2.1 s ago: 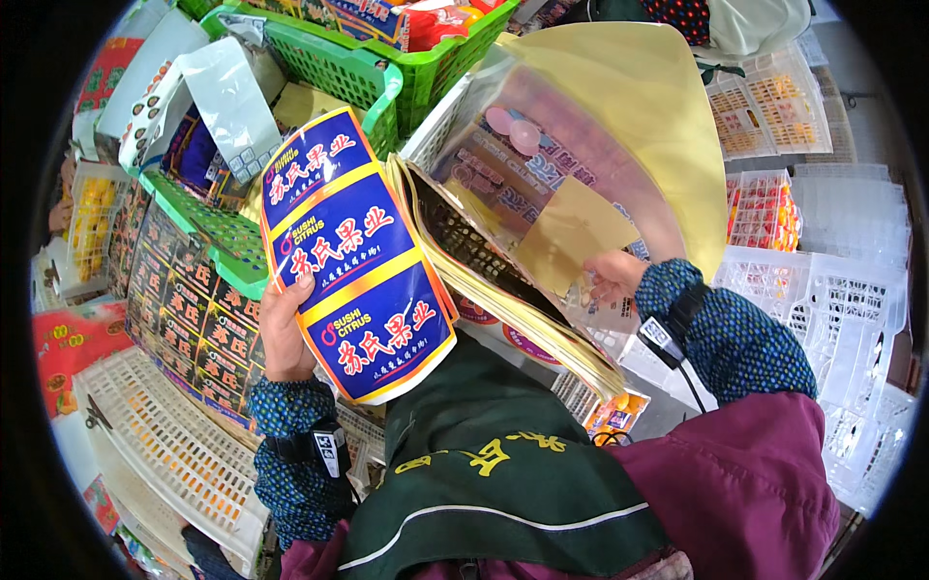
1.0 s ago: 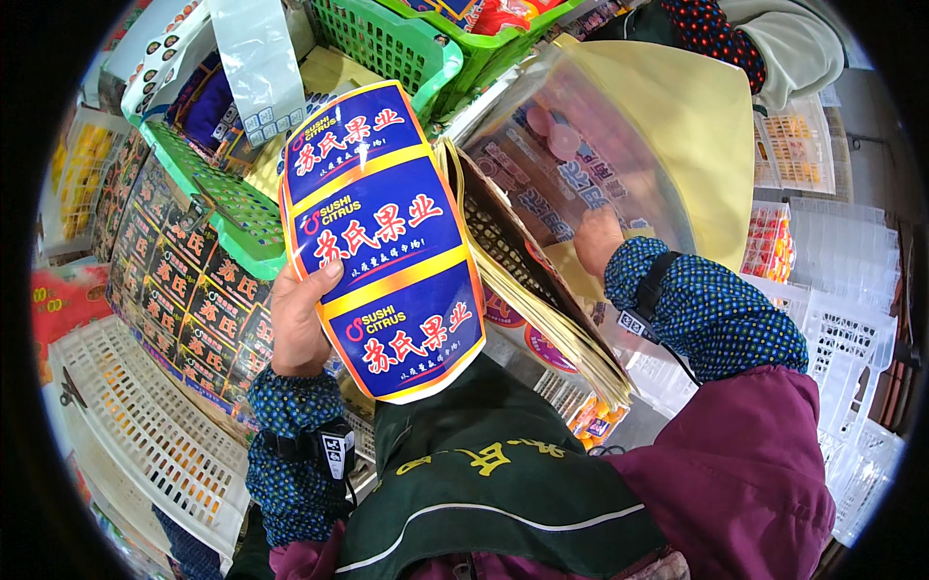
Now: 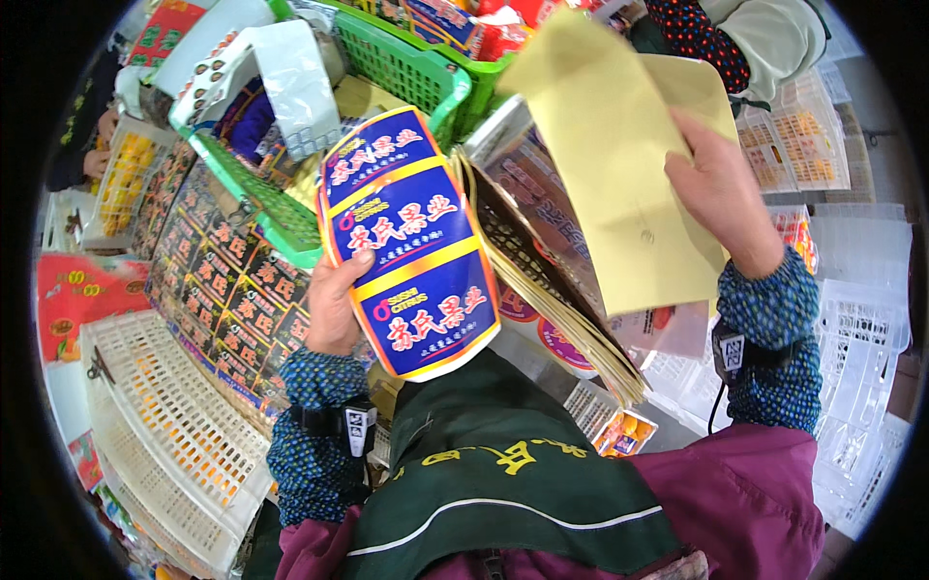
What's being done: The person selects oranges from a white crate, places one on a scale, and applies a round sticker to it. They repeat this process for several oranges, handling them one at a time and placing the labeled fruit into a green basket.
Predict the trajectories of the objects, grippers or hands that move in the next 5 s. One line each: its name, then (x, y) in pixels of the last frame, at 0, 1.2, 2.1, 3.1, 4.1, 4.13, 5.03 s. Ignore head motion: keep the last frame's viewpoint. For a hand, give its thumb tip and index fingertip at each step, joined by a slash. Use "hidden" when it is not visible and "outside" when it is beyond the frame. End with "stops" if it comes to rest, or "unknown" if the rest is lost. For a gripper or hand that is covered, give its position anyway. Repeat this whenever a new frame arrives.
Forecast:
stack of blue citrus label sheets: (408, 242) (381, 268) (385, 221) (392, 321) (412, 388) (412, 389) (416, 400)
yellow-backed blue label sheet: (613, 167) (408, 239) (391, 233) (391, 328) (414, 396) (413, 397) (417, 404)
left hand: (372, 251)/(375, 222) (362, 255)/(367, 221) (309, 244)/(326, 205) (197, 332)/(224, 289) (299, 397)/(297, 373) (298, 398)/(296, 372) (328, 407)/(321, 376)
right hand: (675, 156)/(655, 109) (442, 201)/(445, 153) (530, 289)/(477, 233) (504, 369)/(503, 315) (512, 395)/(496, 374) (514, 393)/(498, 373) (514, 396)/(502, 354)

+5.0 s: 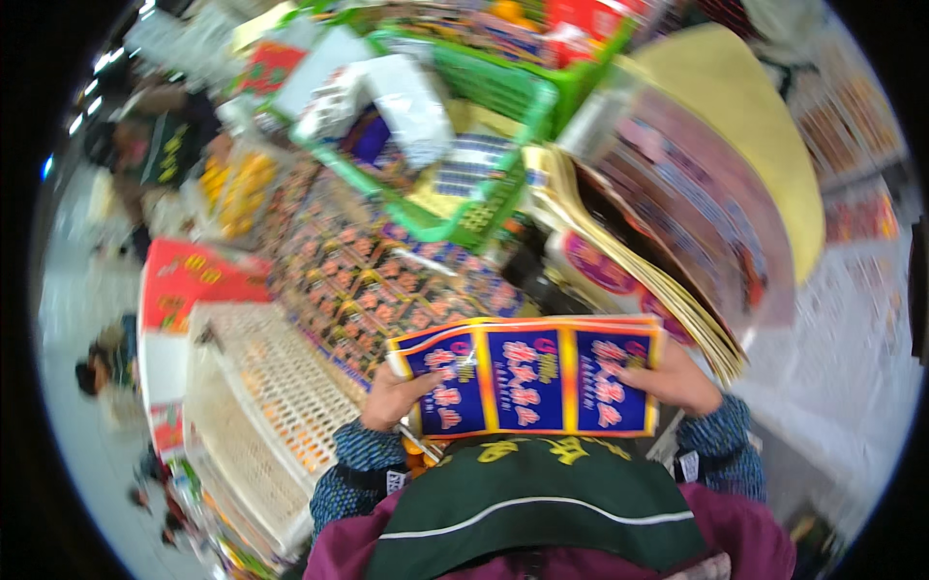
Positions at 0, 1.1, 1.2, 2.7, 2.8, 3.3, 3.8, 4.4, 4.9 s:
stack of blue citrus label sheets: (525, 377) (513, 372) (510, 373) (511, 387) (506, 383) (501, 375) (505, 376) (506, 375) (568, 336)
yellow-backed blue label sheet: (525, 381) (515, 375) (512, 375) (511, 387) (506, 383) (501, 375) (505, 376) (506, 375) (568, 338)
left hand: (441, 376)/(440, 349) (435, 377)/(436, 353) (434, 379)/(436, 356) (459, 389)/(464, 381) (457, 395)/(462, 385) (456, 402)/(456, 387) (455, 402)/(454, 385) (440, 394)/(446, 374) (474, 314)/(483, 306)
right hand: (619, 381)/(613, 340) (598, 381)/(590, 360) (597, 377)/(590, 356) (556, 342)/(558, 342) (555, 332)/(554, 332) (569, 328)/(558, 307) (576, 331)/(561, 311) (592, 350)/(583, 315) (640, 360)/(642, 333)

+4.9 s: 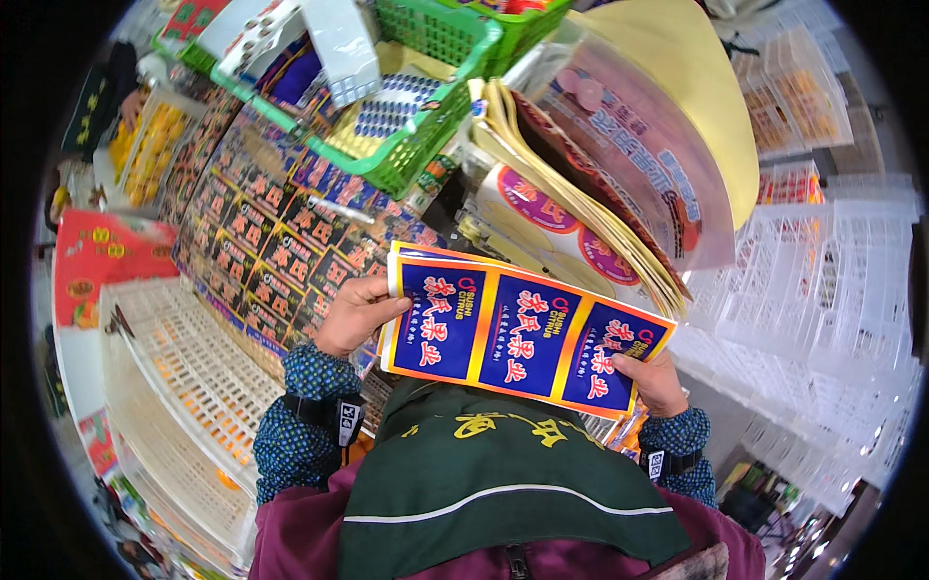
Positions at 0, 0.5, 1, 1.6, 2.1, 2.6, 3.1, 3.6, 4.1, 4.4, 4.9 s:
stack of blue citrus label sheets: (525, 331) (592, 337) (599, 317) (656, 269) (635, 246) (609, 249) (542, 209) (494, 183) (488, 171) (490, 170) (499, 184)
yellow-backed blue label sheet: (525, 333) (589, 341) (595, 323) (654, 273) (631, 253) (604, 255) (540, 211) (494, 184) (487, 171) hidden hidden
left hand: (405, 303)/(416, 292) (509, 212)/(519, 204) (519, 186)/(530, 179) (512, 183)/(530, 180) (503, 181)/(524, 177) (485, 177)/(511, 176) (471, 172)/(495, 171) (469, 172)/(493, 171) (435, 181)/(464, 167) (422, 203)/(444, 187) (380, 267)/(395, 253)
right hand: (611, 359)/(611, 326) (654, 371)/(657, 348) (669, 358)/(670, 334) (724, 338)/(735, 319) (682, 317)/(684, 278) (656, 310)/(649, 266) (579, 234)/(570, 219) (524, 204)/(525, 201) (511, 202)/(512, 203) (512, 202)/(514, 197) (556, 203)/(551, 178)

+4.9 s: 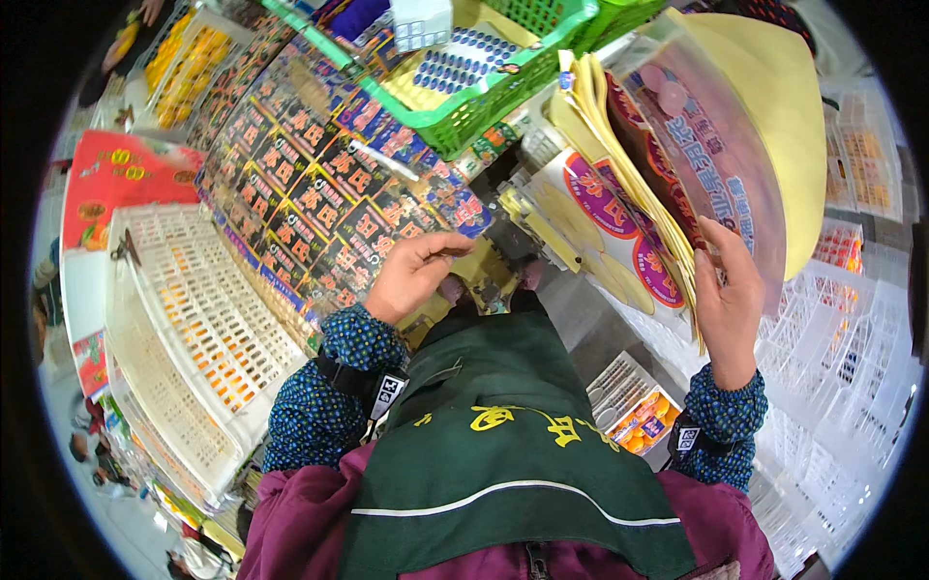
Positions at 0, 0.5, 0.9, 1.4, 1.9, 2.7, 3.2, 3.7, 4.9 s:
large round orange: hidden hidden (234, 355) (234, 355) (234, 355) (241, 341) (231, 350) (173, 425) (194, 439)
left hand: (444, 261)/(468, 248) (402, 327)/(409, 306) (400, 409)/(399, 389) (330, 466)/(328, 454) (326, 450)/(327, 440) (338, 438)/(340, 430) (326, 437)/(326, 429) (243, 462)/(235, 454) (201, 459)/(195, 428)
right hand: (700, 253)/(703, 220) (461, 268)/(437, 251) (370, 331)/(360, 333) (218, 400)/(206, 397) (231, 406)/(225, 408) (248, 331)/(242, 321) (243, 341)/(231, 330) (158, 398)/(178, 397) (188, 404)/(192, 401)

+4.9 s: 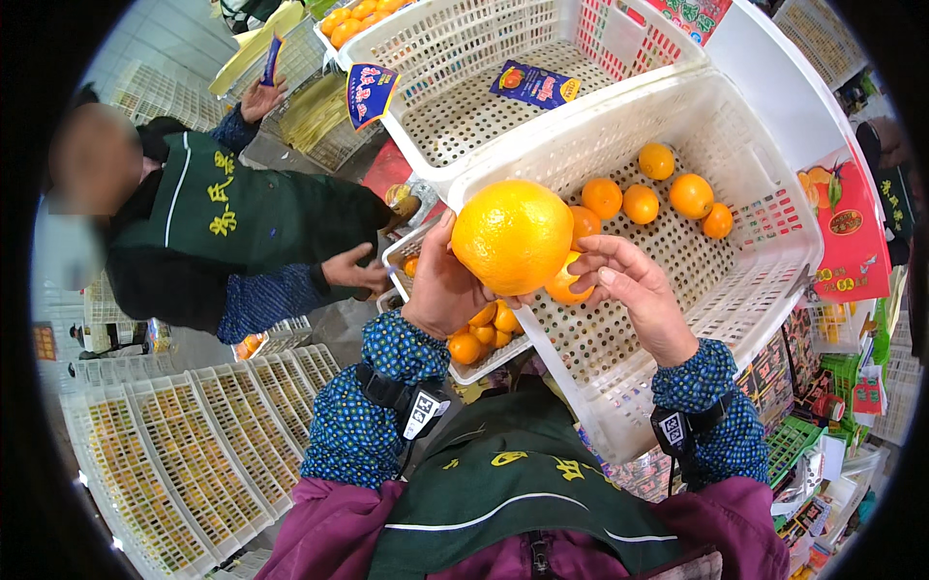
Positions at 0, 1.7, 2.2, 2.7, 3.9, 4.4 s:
large round orange: (512, 236) (517, 262) (489, 320) (504, 330) (590, 357) (591, 312)
oval orange: (530, 229) (530, 229) (530, 229) (558, 205) (632, 193) (628, 197)
left hand: (441, 209)/(514, 209) (472, 237)/(522, 232) (457, 261)/(515, 262) (480, 270)/(529, 266) (593, 352)/(617, 283) (595, 343)/(620, 303)
right hand: (603, 271)/(582, 242) (634, 224)/(626, 209) (620, 206)/(624, 192) (551, 219)/(558, 194) (659, 177)/(606, 187) (659, 179)/(620, 183)

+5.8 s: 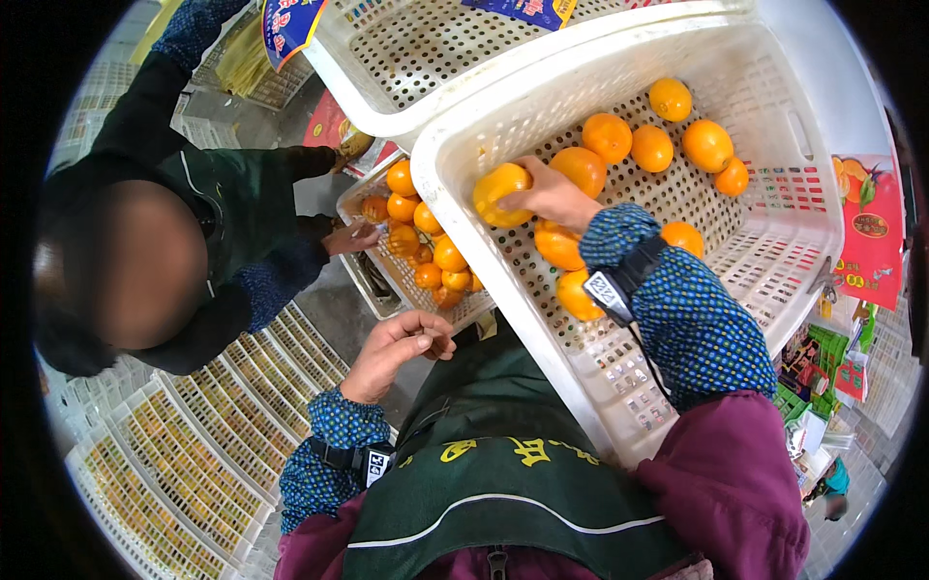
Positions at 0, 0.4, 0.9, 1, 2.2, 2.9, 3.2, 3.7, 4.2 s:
yellowish orange with blue sticker: (502, 194) (583, 218) (552, 265) (538, 270) (446, 280) (418, 334) (399, 339) (423, 360) (498, 368)
left hand: (428, 335)/(445, 330) (417, 319)/(432, 285) (477, 332)/(474, 209) (464, 324)/(468, 207) (351, 259)/(434, 234) (392, 334)/(476, 292) (596, 202)/(597, 194) (617, 162)/(647, 150) (628, 61)/(719, 66)
right hand: (499, 204)/(511, 170) (618, 270)/(578, 147) (584, 320)/(589, 195) (580, 326)/(584, 202) (550, 329)/(528, 284) (728, 200)/(725, 190) (710, 203)/(715, 183) (717, 168)/(714, 152) (675, 107)/(686, 91)

